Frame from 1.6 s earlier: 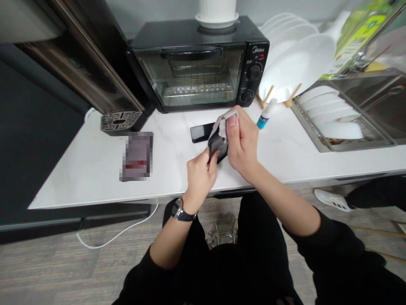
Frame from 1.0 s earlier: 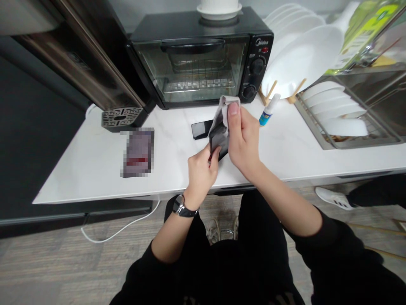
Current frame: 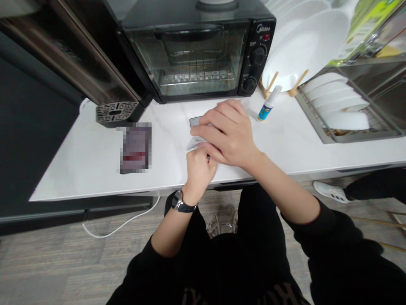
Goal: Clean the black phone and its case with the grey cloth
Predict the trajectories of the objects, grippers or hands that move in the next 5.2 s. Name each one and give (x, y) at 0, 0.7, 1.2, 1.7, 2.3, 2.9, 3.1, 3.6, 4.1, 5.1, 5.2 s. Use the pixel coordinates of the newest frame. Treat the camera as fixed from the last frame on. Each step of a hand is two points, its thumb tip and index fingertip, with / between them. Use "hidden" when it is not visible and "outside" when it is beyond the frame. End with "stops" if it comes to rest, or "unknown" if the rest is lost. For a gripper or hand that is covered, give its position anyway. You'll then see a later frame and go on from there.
dark phone in black-edged case: (227, 134) (233, 139) (234, 145) (234, 144) (234, 145) (233, 144) (231, 146) (229, 147) (228, 148) (234, 147) (229, 150)
grey cloth: (198, 141) (262, 110) (212, 154) (212, 156) (212, 155) (215, 152) (236, 140) (230, 141) (227, 145) (216, 147) (223, 143)
left hand: (212, 149)/(213, 159) (214, 151)/(216, 148) (209, 159)/(213, 160) (209, 160)/(210, 167) (209, 160)/(211, 166) (209, 160)/(210, 165) (213, 159)/(217, 155) (213, 157)/(216, 157) (215, 160)/(217, 159) (212, 159)/(214, 163) (213, 158)/(215, 160)
right hand: (197, 142)/(191, 131) (271, 102)/(261, 126) (208, 165)/(201, 147) (205, 169)/(196, 152) (207, 166)/(198, 150) (209, 165)/(200, 148) (231, 140)/(229, 137) (227, 144)/(225, 137) (224, 149)/(224, 142) (212, 162)/(217, 135) (216, 156)/(223, 133)

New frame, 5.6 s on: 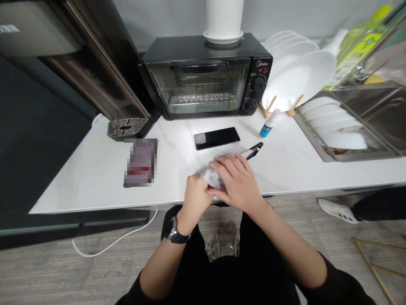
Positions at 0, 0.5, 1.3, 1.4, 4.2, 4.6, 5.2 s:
dark phone in black-edged case: (237, 161) (238, 164) (234, 164) (239, 162) hidden (228, 154) (231, 155)
grey cloth: (216, 174) (206, 179) (246, 152) (207, 172) (211, 165) (230, 137) (233, 139)
left hand: (216, 176)/(217, 182) (214, 175)/(217, 182) (222, 172)/(224, 169) (217, 173)/(219, 179) (222, 166)/(226, 172) (222, 163)/(226, 163) (225, 163)/(226, 164)
right hand: (208, 187)/(213, 165) (197, 199)/(197, 172) (243, 152)/(239, 155) (216, 174)/(211, 163) (215, 169)/(209, 157) (239, 142)/(229, 144) (226, 129)/(232, 149)

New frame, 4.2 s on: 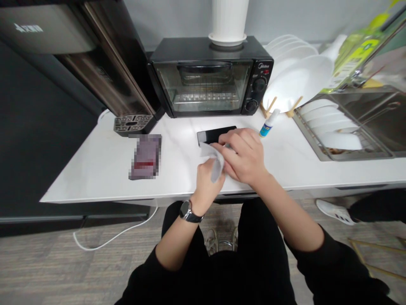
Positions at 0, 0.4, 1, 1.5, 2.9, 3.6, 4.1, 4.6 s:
dark phone in black-edged case: hidden (228, 151) (232, 151) (233, 148) hidden (244, 155) (246, 165) (246, 173)
grey cloth: (214, 158) (232, 133) (234, 135) (242, 132) (223, 151) (254, 134) (256, 150) (273, 145)
left hand: (223, 162)/(226, 168) (224, 159)/(227, 159) stops
right hand: (217, 161)/(212, 151) (240, 137)/(231, 139) (229, 125)/(233, 145) (238, 122)/(239, 143) (230, 151)/(225, 151) (267, 129)/(258, 148) (271, 147)/(263, 159) (280, 140)/(269, 152)

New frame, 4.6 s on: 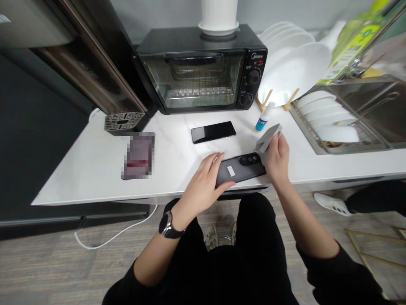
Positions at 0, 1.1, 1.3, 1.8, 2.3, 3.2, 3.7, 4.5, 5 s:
grey cloth: (268, 139) (231, 162) (238, 166) (229, 165) (237, 158) (229, 170) (227, 165) (228, 169) (226, 166)
left hand: (234, 183)/(225, 155) (220, 181)/(217, 149) (225, 184)/(216, 148) (217, 183)/(213, 148) (222, 181)/(212, 147) (221, 182)/(213, 150) (215, 181)/(217, 150) (218, 183)/(214, 151) (209, 181)/(214, 151)
right hand: (274, 134)/(264, 147) (211, 187)/(217, 162) (229, 191)/(227, 169) (208, 199)/(211, 169) (213, 183)/(225, 156) (217, 203)/(215, 173) (202, 198)/(211, 167) (218, 196)/(215, 174) (211, 189)/(207, 169)

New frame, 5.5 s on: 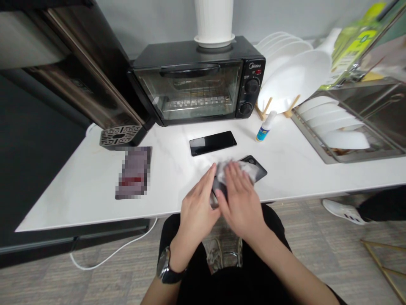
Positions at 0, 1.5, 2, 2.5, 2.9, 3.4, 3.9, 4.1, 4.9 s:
grey cloth: (236, 172) (231, 183) (237, 177) (245, 162) (244, 161) (240, 172) (227, 182) (235, 176) (237, 174)
left hand: (217, 197)/(215, 165) (223, 198)/(214, 163) (226, 199)/(215, 165) (230, 201)/(215, 164) stops
right hand: (218, 193)/(226, 169) (222, 212)/(221, 183) (226, 204)/(223, 178) (229, 189)/(237, 162) (229, 192)/(237, 164) (228, 200)/(236, 168) (226, 210)/(227, 177) (223, 209)/(230, 173) (229, 203)/(232, 175)

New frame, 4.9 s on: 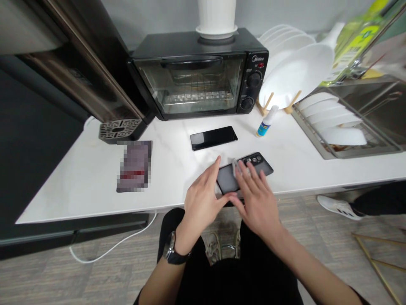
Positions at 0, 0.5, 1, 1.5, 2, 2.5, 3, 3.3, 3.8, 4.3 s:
grey cloth: (239, 169) (235, 176) (244, 162) (252, 157) (245, 164) (225, 176) (247, 165) (222, 180) (228, 178) (265, 160)
left hand: (231, 193)/(220, 158) (232, 194)/(221, 159) (232, 196)/(220, 159) (233, 197)/(219, 159) (233, 196)/(221, 161) (228, 195)/(218, 158) (231, 195)/(218, 157) (227, 194)/(220, 158) (228, 195)/(220, 158) (228, 197)/(224, 167)
right hand: (230, 197)/(233, 169) (228, 202)/(228, 172) (237, 190)/(238, 164) (246, 184)/(244, 160) (239, 191)/(237, 170) (229, 197)/(229, 173) (239, 188)/(240, 166) (226, 201)/(225, 177) (227, 199)/(228, 172) (264, 172)/(256, 157)

